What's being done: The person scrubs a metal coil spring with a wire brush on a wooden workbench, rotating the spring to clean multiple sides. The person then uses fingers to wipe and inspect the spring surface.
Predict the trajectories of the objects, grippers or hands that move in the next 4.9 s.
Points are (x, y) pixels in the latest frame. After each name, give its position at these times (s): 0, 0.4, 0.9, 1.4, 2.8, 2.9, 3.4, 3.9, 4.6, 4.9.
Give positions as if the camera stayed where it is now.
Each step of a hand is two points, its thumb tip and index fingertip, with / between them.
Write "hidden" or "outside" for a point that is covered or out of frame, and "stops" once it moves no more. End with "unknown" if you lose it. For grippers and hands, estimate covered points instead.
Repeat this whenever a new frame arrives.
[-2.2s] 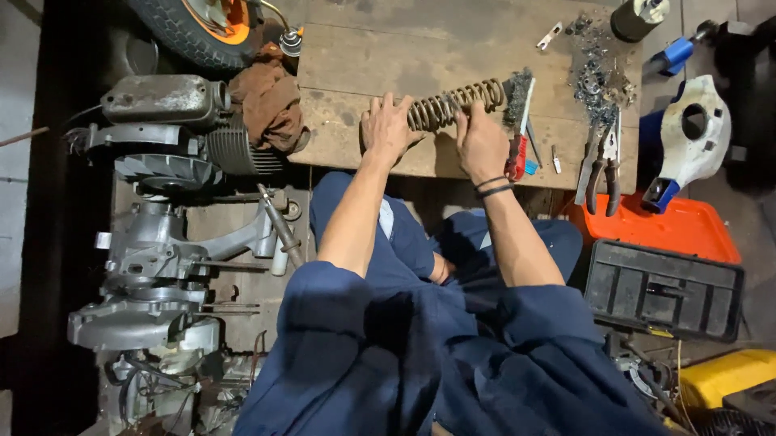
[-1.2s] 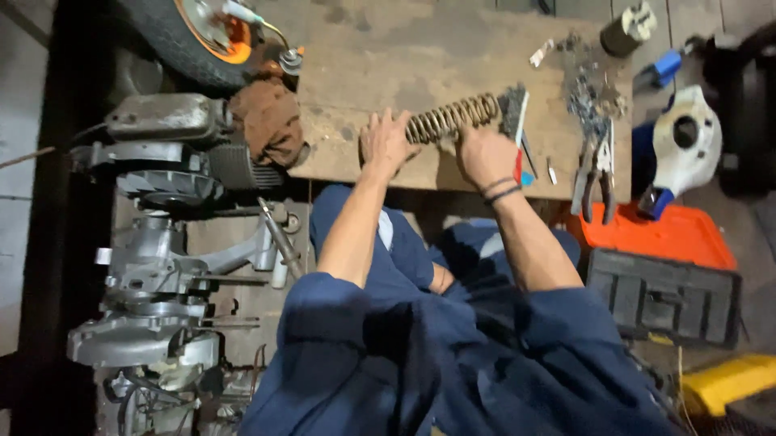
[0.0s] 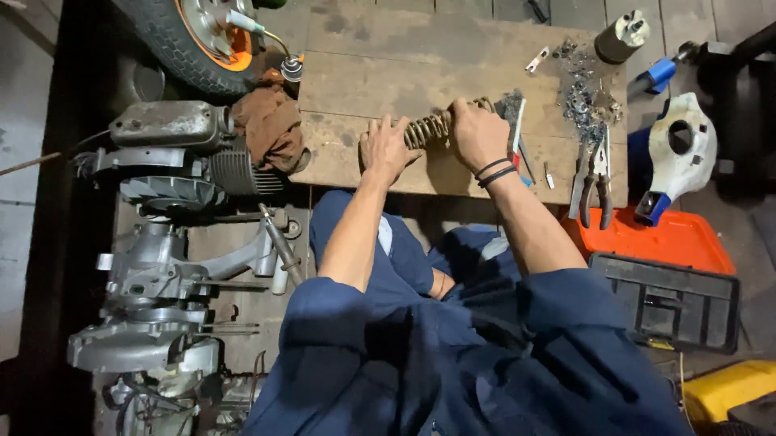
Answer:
small wire brush: (456, 124) (458, 131) (467, 144) (458, 141) (447, 133) (445, 145) (443, 154) (437, 129) (441, 150) (446, 151)
right hand: (455, 119)/(461, 127) (459, 124)/(466, 130) (459, 139)/(465, 143) (453, 136)/(461, 137) (441, 134)/(451, 128) (443, 146)/(448, 139) (440, 158)/(449, 150) (437, 130)/(441, 125) (438, 152)/(451, 151) (442, 155)/(454, 148)

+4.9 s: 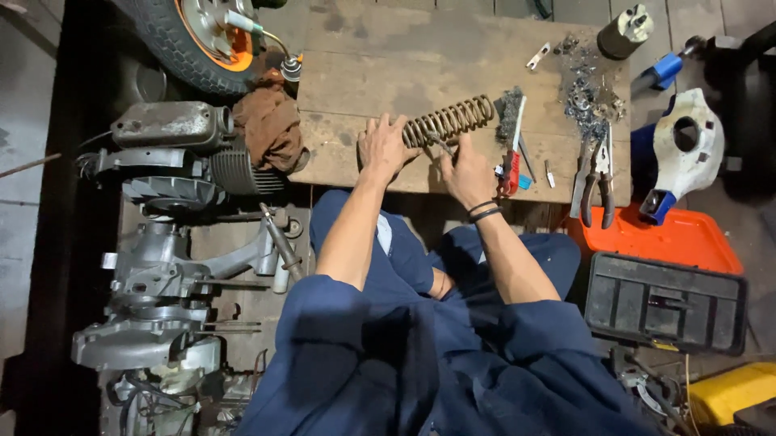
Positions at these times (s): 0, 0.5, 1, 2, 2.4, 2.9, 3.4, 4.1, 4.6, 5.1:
small wire brush: (445, 148) (434, 125) (438, 129) (430, 141) (433, 151) (437, 130) (441, 155) (438, 125) (437, 129) (440, 139)
right hand: (441, 152)/(452, 145) (427, 125)/(436, 120) (427, 127)/(440, 123) (426, 144)/(434, 143) (429, 153)/(435, 150) (426, 130)/(438, 129) (435, 154)/(447, 153) (429, 127)/(437, 121) (430, 131)/(439, 127) (433, 136)/(441, 134)

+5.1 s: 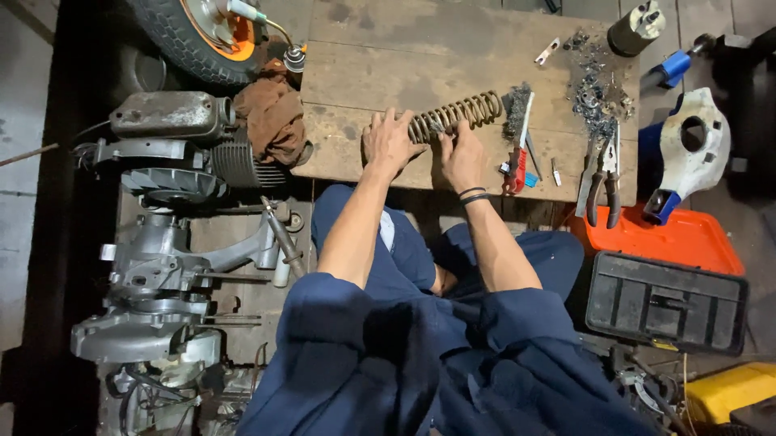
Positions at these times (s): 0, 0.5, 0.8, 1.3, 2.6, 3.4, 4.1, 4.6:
small wire brush: (446, 134) (461, 138) (449, 121) (449, 118) (452, 124) (450, 123) (455, 111) (449, 126)
right hand: (439, 131)/(447, 129) (456, 139)/(463, 133) (441, 120)/(447, 119) (440, 116)/(444, 121) (443, 131)/(454, 128) (443, 118)/(456, 119) (447, 116)/(458, 122) (444, 129)/(455, 130)

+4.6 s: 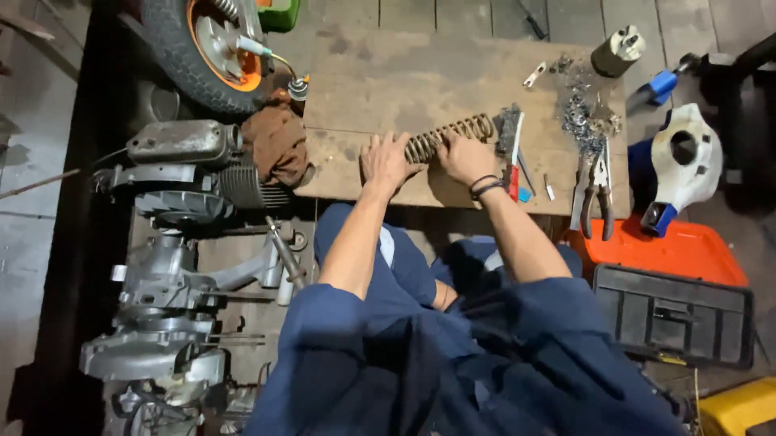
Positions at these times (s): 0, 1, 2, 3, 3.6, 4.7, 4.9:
small wire brush: (445, 147) (443, 126) (461, 139) (454, 144) (450, 155) (452, 155) (446, 123)
right hand: (441, 149)/(452, 150) (443, 133)/(451, 134) (451, 137)/(460, 137) (451, 153)/(464, 157) (448, 148)/(458, 149) (446, 147)/(455, 148) (444, 127)/(450, 125)

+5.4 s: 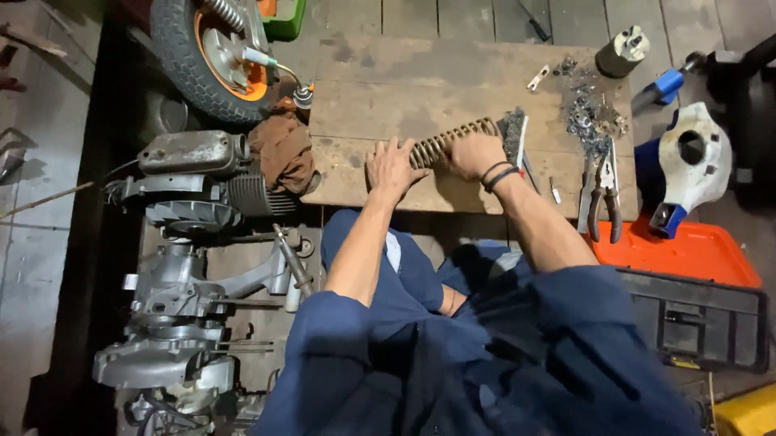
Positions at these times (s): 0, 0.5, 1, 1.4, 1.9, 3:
metal coil spring: (434, 149) (436, 150) (430, 142) (430, 131) (430, 134) (438, 127)
small wire brush: (450, 153) (473, 172) (477, 213) (478, 222) (488, 226) (515, 198)
left hand: (428, 172)/(411, 149) (429, 170)/(412, 144) (424, 153)/(408, 131) (427, 148)/(407, 125) (419, 150)/(407, 121) (427, 147)/(420, 112)
right hand: (444, 148)/(451, 153) (465, 172)/(475, 176) (468, 213)/(472, 214) (471, 224)/(477, 220) (484, 225)/(487, 228) (517, 201)/(514, 203)

